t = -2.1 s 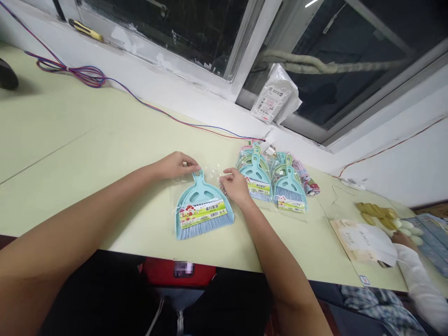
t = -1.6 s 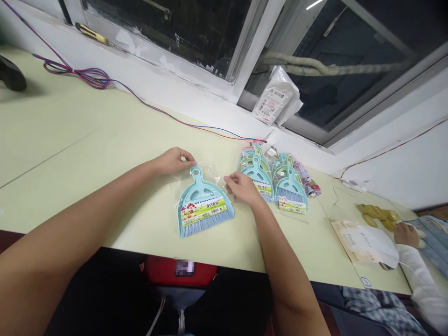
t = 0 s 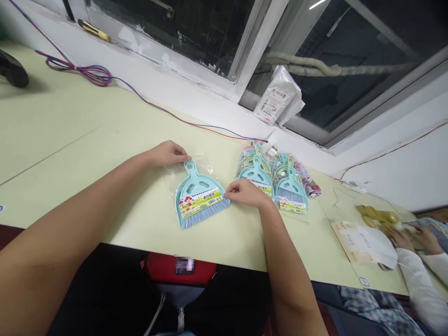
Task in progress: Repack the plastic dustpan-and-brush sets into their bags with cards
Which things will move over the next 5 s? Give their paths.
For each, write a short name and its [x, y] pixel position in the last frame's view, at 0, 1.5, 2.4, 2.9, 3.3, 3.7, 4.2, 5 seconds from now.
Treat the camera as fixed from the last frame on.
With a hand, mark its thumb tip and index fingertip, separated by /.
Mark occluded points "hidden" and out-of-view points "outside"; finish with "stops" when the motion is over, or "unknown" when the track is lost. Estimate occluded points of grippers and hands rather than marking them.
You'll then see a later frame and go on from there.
light blue plastic dustpan: [199, 196] [207, 181] stops
small blue hand brush: [201, 201] [207, 184] stops
clear plastic bag: [197, 188] [137, 146] [140, 146] [140, 146] [133, 142] stops
green and white printed card: [201, 201] [208, 186] [207, 185] [208, 186] [210, 178] [214, 167] [159, 146] [143, 148]
left hand: [189, 162]/[188, 162] [173, 145]/[173, 143] [176, 144]/[180, 138] [177, 148]/[176, 139] [183, 144]/[183, 137] [213, 169]/[216, 161] [162, 143]/[152, 138] [198, 163]/[192, 165]
right hand: [227, 196]/[228, 199] [233, 191]/[233, 193] [232, 191]/[232, 193] [224, 180]/[226, 185] [228, 174]/[228, 177] [232, 167]/[229, 165] [235, 168]/[232, 167] [226, 177]/[222, 175]

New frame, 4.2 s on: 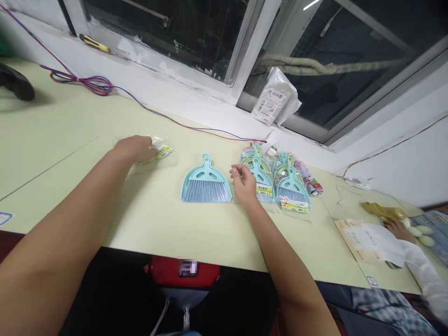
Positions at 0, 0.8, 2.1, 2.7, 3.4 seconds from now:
light blue plastic dustpan: [206, 183] [206, 183] [202, 171] [192, 153] [191, 154]
small blue hand brush: [206, 186] [206, 186] [224, 166] [218, 187] [217, 190]
green and white printed card: [160, 151] [143, 154] stops
left hand: [163, 148]/[152, 143] [197, 166]/[192, 168] [191, 158]/[194, 163] [178, 151]/[179, 145] [172, 140]/[175, 136]
right hand: [235, 170]/[232, 168] [226, 179]/[222, 177] [216, 151]/[221, 155] [220, 174]/[222, 172] [229, 165]/[228, 168]

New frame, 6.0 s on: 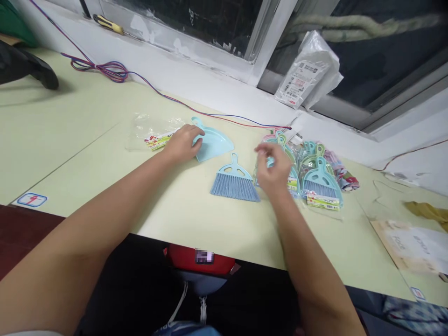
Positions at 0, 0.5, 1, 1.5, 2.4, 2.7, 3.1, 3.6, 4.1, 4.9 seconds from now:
light blue plastic dustpan: [211, 142] [211, 142] [212, 144] [212, 145] [206, 166] [210, 172] [216, 173] [217, 174] [214, 175] [216, 181]
small blue hand brush: [234, 181] [230, 181] [231, 189] [233, 197] [231, 183] [228, 186] [225, 188] [222, 186] [220, 183] [227, 188]
left hand: [201, 141]/[206, 137] [201, 143]/[202, 136] [195, 147]/[202, 141] [195, 147]/[202, 141] [203, 155]/[210, 145] [210, 161]/[216, 152] [214, 156]/[218, 157] [227, 146]/[222, 156] [223, 145]/[221, 153] [210, 161]/[223, 153]
right hand: [257, 156]/[251, 151] [238, 168]/[237, 167] [240, 175]/[235, 171] [241, 182]/[236, 174] [239, 166]/[242, 161] [235, 168]/[238, 162] [231, 170]/[235, 164] [233, 166]/[236, 159] [222, 177]/[215, 171] [222, 178]/[223, 179]

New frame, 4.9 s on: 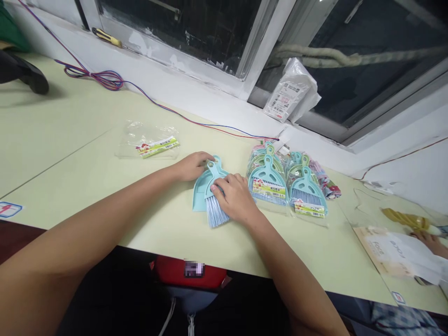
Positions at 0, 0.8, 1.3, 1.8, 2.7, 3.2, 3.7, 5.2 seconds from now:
light blue plastic dustpan: [208, 189] [216, 199] [215, 202] [214, 201] [216, 164] stops
small blue hand brush: [218, 196] [216, 204] [214, 206] [213, 205] [218, 165] stops
left hand: [203, 170]/[215, 162] [214, 168]/[213, 167] [215, 172]/[215, 170] [213, 174]/[216, 170] [197, 148]/[197, 142] stops
right hand: [214, 186]/[215, 187] [210, 189]/[213, 189] [208, 189]/[211, 189] [209, 190]/[211, 190] [235, 167]/[229, 169] [233, 169]/[230, 170] stops

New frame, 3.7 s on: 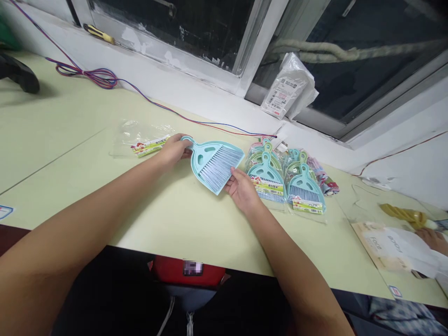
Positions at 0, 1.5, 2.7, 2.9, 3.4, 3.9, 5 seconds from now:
clear plastic bag: [141, 139] [141, 139] [141, 139] [141, 139] [141, 139] [146, 143] [162, 147]
green and white printed card: [150, 146] [150, 146] [150, 146] [150, 146] [150, 146] [167, 144] [180, 149]
left hand: [194, 146]/[194, 140] [194, 146]/[193, 140] [194, 146]/[193, 141] [195, 147]/[193, 141] [192, 142]/[192, 138] [179, 147]/[168, 140] [189, 153]/[182, 145]

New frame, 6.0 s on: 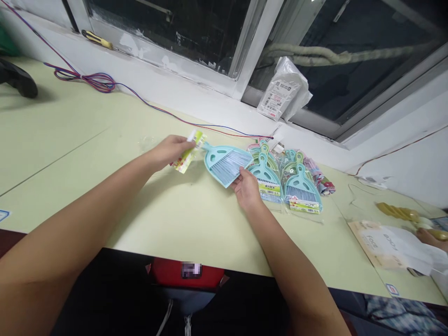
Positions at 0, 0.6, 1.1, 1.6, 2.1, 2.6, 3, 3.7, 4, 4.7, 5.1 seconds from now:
light blue plastic dustpan: [225, 162] [234, 156] [214, 166] [213, 167] [216, 167] [215, 167] [211, 169] [216, 162] [214, 163] stops
small blue hand brush: [227, 164] [235, 158] [216, 167] [216, 168] [218, 168] [217, 169] [213, 171] [218, 164] stops
clear plastic bag: [165, 152] [170, 154] [167, 154] [166, 152] [174, 153] [184, 157] [188, 155] [205, 154] [206, 157] [206, 161] [206, 160]
green and white printed card: [188, 151] [223, 202] stops
left hand: [197, 145]/[193, 152] [187, 164]/[182, 148] [184, 156]/[181, 154] [179, 154]/[182, 153] [189, 153]/[192, 147] [204, 158]/[204, 151] [207, 159]/[208, 151] [200, 145]/[204, 133] unknown
right hand: [241, 167]/[239, 167] [247, 165]/[245, 164] [230, 170]/[227, 169] [231, 170]/[228, 170] [230, 168]/[226, 172] [228, 167]/[224, 171] [223, 169]/[220, 170] [231, 169]/[230, 167] stops

